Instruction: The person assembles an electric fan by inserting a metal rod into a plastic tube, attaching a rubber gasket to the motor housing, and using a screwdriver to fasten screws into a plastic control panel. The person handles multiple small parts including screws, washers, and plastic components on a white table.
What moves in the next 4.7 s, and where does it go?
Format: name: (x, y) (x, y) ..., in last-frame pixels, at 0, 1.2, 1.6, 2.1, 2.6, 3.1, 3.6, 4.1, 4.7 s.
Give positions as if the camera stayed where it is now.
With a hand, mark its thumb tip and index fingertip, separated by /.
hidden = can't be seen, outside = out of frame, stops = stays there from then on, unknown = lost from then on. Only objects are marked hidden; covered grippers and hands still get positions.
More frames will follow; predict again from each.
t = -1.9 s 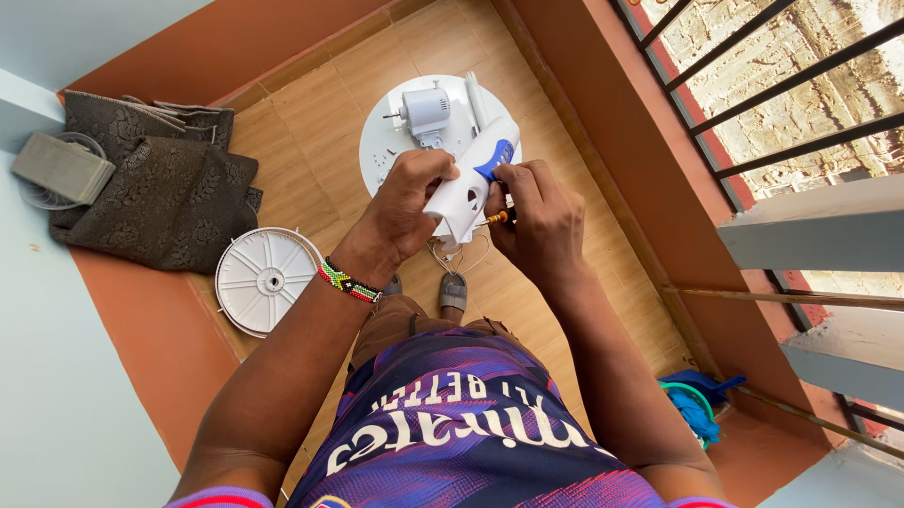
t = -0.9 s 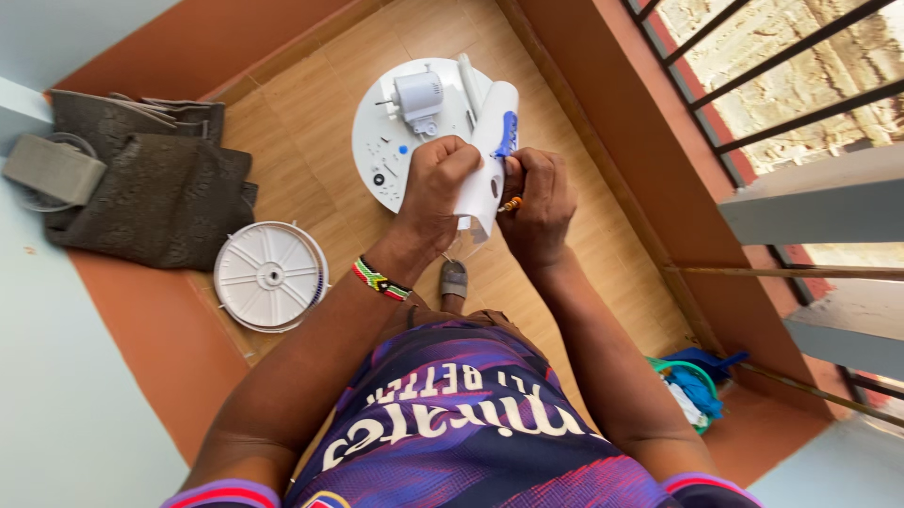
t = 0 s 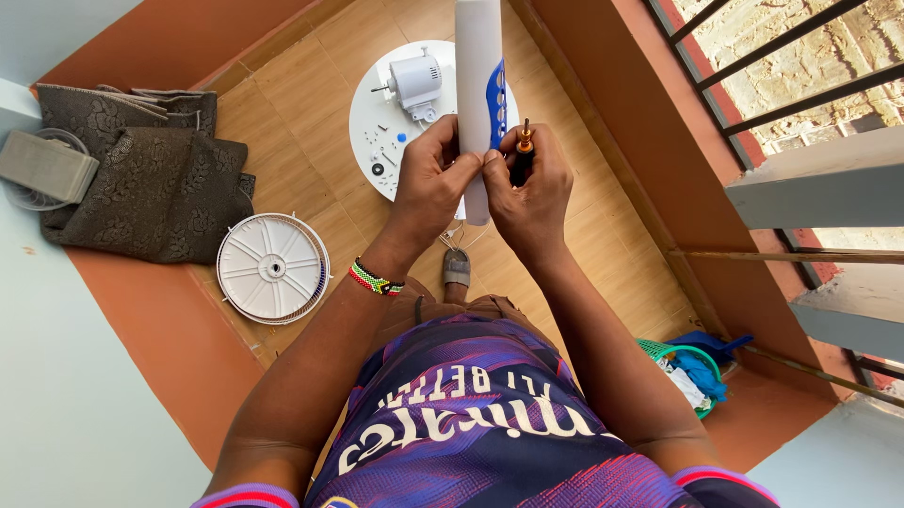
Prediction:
white plastic control panel cover: (477, 106) (457, 119) (448, 100) (500, 57) (446, 53) (413, 79) (399, 83) (383, 80) (367, 137)
blue button faceplate with holes: (497, 104) (478, 123) (480, 127) (519, 72) (483, 87) (454, 127) (440, 134) (446, 137) (420, 149)
orange and black screwdriver: (524, 145) (515, 150) (502, 161) (542, 116) (524, 133) (512, 122) (503, 136) (507, 143) (445, 163)
left hand: (482, 151)/(489, 139) (463, 139)/(458, 103) (449, 103)/(462, 103) (444, 171)/(489, 125) (455, 132)/(479, 115) (468, 146)/(459, 117) (458, 145)/(448, 119) (440, 143)/(429, 117) (366, 171)/(376, 155)
right hand: (492, 148)/(504, 153) (476, 153)/(495, 117) (486, 155)/(490, 113) (503, 109)/(493, 91) (483, 142)/(493, 90) (477, 142)/(493, 135) (470, 147)/(482, 140) (468, 157)/(480, 151) (425, 164)/(433, 162)

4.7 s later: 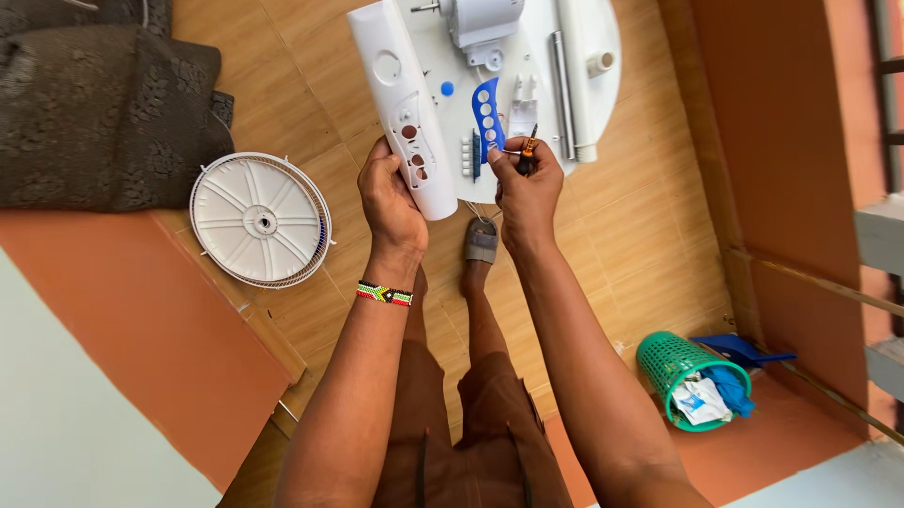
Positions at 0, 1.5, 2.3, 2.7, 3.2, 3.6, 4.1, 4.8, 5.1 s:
white plastic control panel cover: (401, 106) (368, 45) (413, 17) stops
blue button faceplate with holes: (487, 119) (462, 121) stops
orange and black screwdriver: (527, 154) (399, 98) (426, 77) (439, 93) (474, 126) (469, 103) (470, 98) (490, 93) (490, 93)
shiny metal rod: (564, 96) (564, 96) (564, 96) (564, 96) (564, 96) (564, 96) (564, 96) (564, 96) (552, 79)
left hand: (392, 159)/(412, 131) (369, 124)/(341, 78) (394, 74)/(382, 35) (382, 80)/(373, 39) (429, 151)/(433, 132) (452, 155)/(456, 134) (461, 153)/(464, 135) (541, 141)/(543, 135) (538, 148)/(539, 143)
right hand: (492, 149)/(506, 145) (372, 95)/(378, 83) (404, 77)/(407, 75) (415, 94)/(423, 92) (467, 130)/(473, 113) (468, 108)/(474, 102) (473, 102)/(478, 98) (558, 132)/(567, 132) (542, 126)/(560, 117)

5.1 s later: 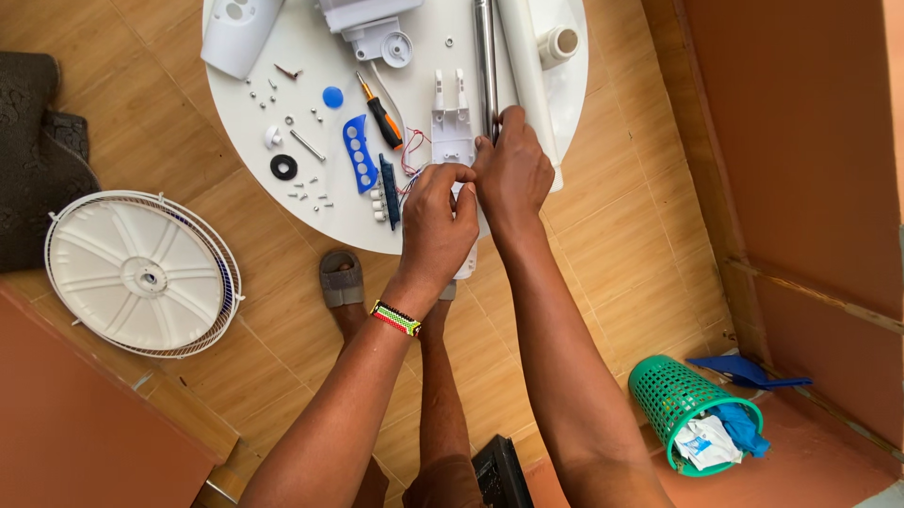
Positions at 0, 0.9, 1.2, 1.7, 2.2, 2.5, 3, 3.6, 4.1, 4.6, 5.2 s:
long white plastic tube: (524, 59) (508, 30) (511, 24) (565, 10) outside hidden hidden hidden hidden hidden hidden
shiny metal rod: (487, 73) (541, 60) (545, 59) outside hidden hidden hidden hidden hidden hidden hidden
left hand: (469, 187)/(471, 179) (536, 135)/(508, 110) (536, 137)/(523, 132) (578, 100)/(565, 108) unknown
right hand: (481, 143)/(505, 130) (557, 126)/(551, 121) (563, 131)/(551, 131) (708, 160)/(695, 122) unknown

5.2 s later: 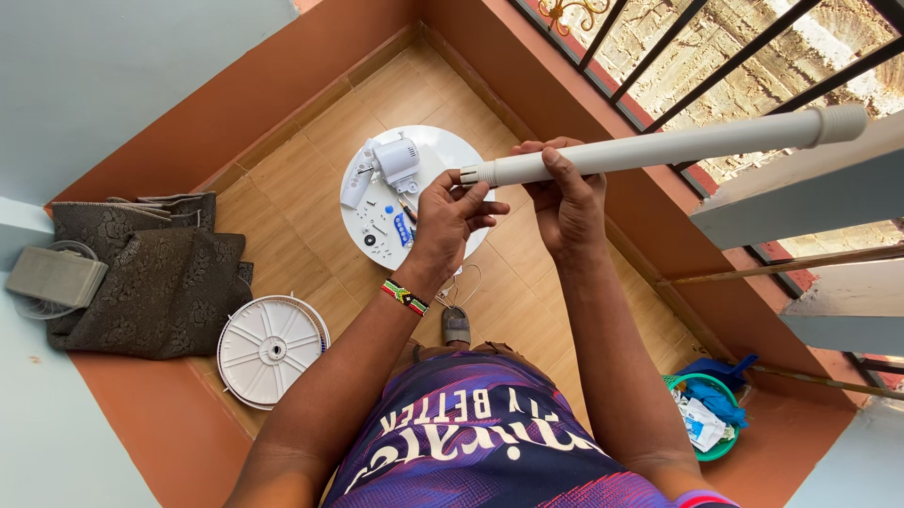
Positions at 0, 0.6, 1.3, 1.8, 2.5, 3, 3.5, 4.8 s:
long white plastic tube: (664, 148) (671, 148) (639, 173) (621, 248) (570, 279) (611, 227) (595, 217) (592, 250)
shiny metal rod: hidden (428, 187) (408, 224) (394, 209) (384, 225) (393, 235) (381, 228) (388, 204)
left hand: (480, 181)/(482, 178) (497, 196)/(491, 160) (487, 219)/(470, 199) (478, 232)/(469, 203) (449, 249)/(444, 245) (462, 241)/(437, 244) (455, 229)/(426, 222) (470, 235)/(442, 218)
right hand: (553, 151)/(553, 144) (568, 152)/(568, 148) (557, 175)/(550, 175) (502, 240)/(503, 202) (471, 282)/(473, 252) (490, 247)/(489, 225) (485, 222)/(490, 211) (484, 257)/(494, 236)

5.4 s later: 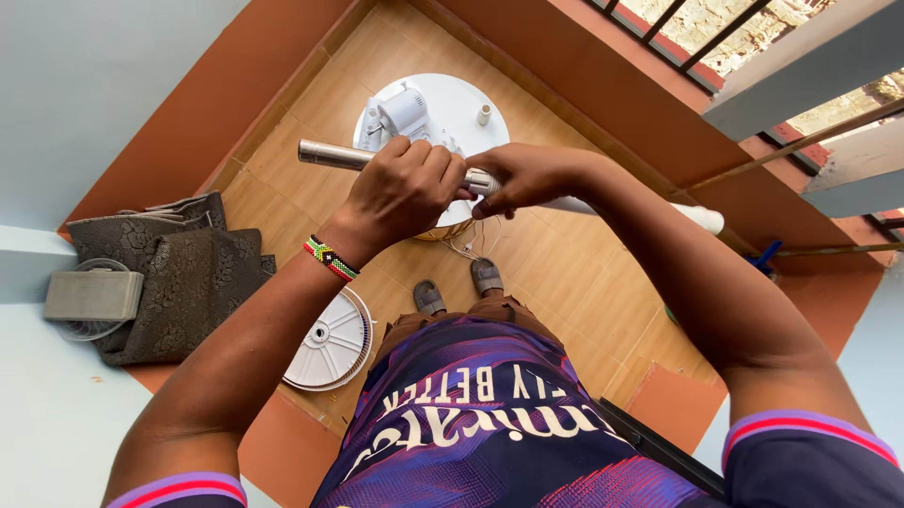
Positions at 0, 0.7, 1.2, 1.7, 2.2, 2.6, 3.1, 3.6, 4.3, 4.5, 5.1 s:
long white plastic tube: (590, 203) (599, 195) (572, 206) (570, 101) (459, 60) (453, 84) (438, 52) (292, 52) (270, 73) (262, 83) (274, 81)
shiny metal rod: (381, 165) (382, 180) (374, 170) (416, 219) (467, 184) (463, 167) (454, 139) (441, 99) (462, 110) (459, 107) (484, 119)
white plastic locking collar: (484, 114) (484, 114) (484, 114) (484, 114) (484, 114) (484, 114) (484, 109) (507, 119) (486, 107) (476, 107) (422, 109)
left hand: (465, 188)/(435, 176) (460, 191)/(434, 190) (449, 193)/(423, 184) (456, 189)/(453, 214) (473, 158)/(473, 149) (468, 146)/(468, 140) (441, 107)/(457, 108) (422, 90)/(411, 83) (441, 103)/(430, 96) (441, 104)/(432, 95) (402, 99)/(398, 97)
right hand: (475, 215)/(471, 188) (484, 214)/(490, 190) (478, 220)/(474, 201) (517, 143)/(508, 119) (501, 154)/(505, 133) (483, 152)/(485, 126) (479, 120)/(492, 105) (506, 126)/(519, 113) (481, 114)/(505, 98) (472, 137)/(498, 94) (504, 135)/(517, 111)

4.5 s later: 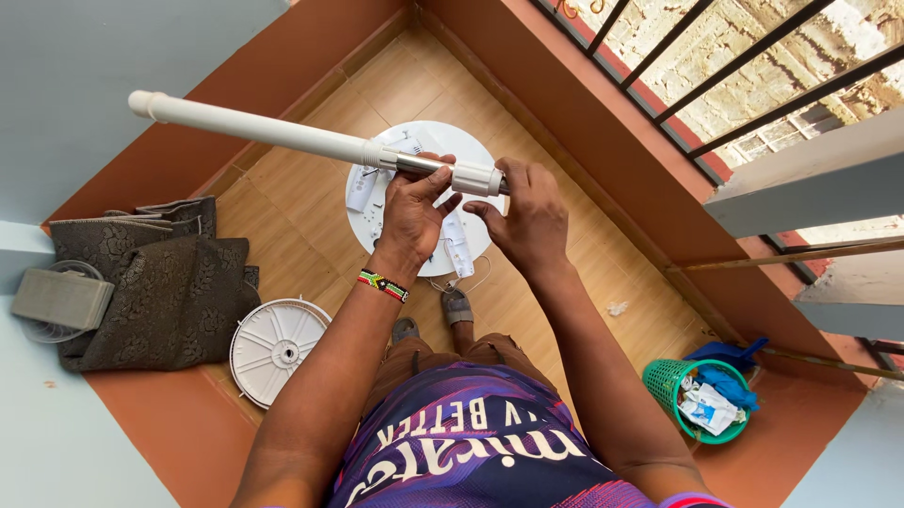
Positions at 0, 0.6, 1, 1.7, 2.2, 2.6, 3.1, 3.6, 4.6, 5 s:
long white plastic tube: (260, 130) (273, 127) (276, 136) (322, 155) (322, 143) (312, 155) (312, 153) (314, 148) (560, 194) (520, 177)
shiny metal rod: (459, 174) (483, 186) (495, 184) (547, 214) (537, 235) (551, 219) (550, 227) (549, 234) (324, 113) (436, 66)
white plastic locking collar: (476, 179) (422, 169) (430, 169) (469, 194) (478, 204) (464, 193) (470, 200) (471, 205) (399, 135) (477, 116)
left hand: (442, 167)/(433, 156) (403, 158)/(399, 152) (371, 145)/(376, 146) (419, 174)/(414, 167) (427, 182)/(424, 172) (426, 176)/(423, 170) (430, 182)/(426, 176) (430, 185)/(427, 175) (460, 164)/(477, 146) (483, 153)/(468, 123)
right hand: (469, 205)/(500, 169) (500, 203)/(516, 183) (512, 211)/(528, 187) (478, 184)/(490, 156) (478, 189)/(478, 181) (467, 214)/(463, 176) (472, 228)/(476, 183) (467, 240)/(478, 181) (481, 196)/(481, 153) (502, 186)/(518, 155)

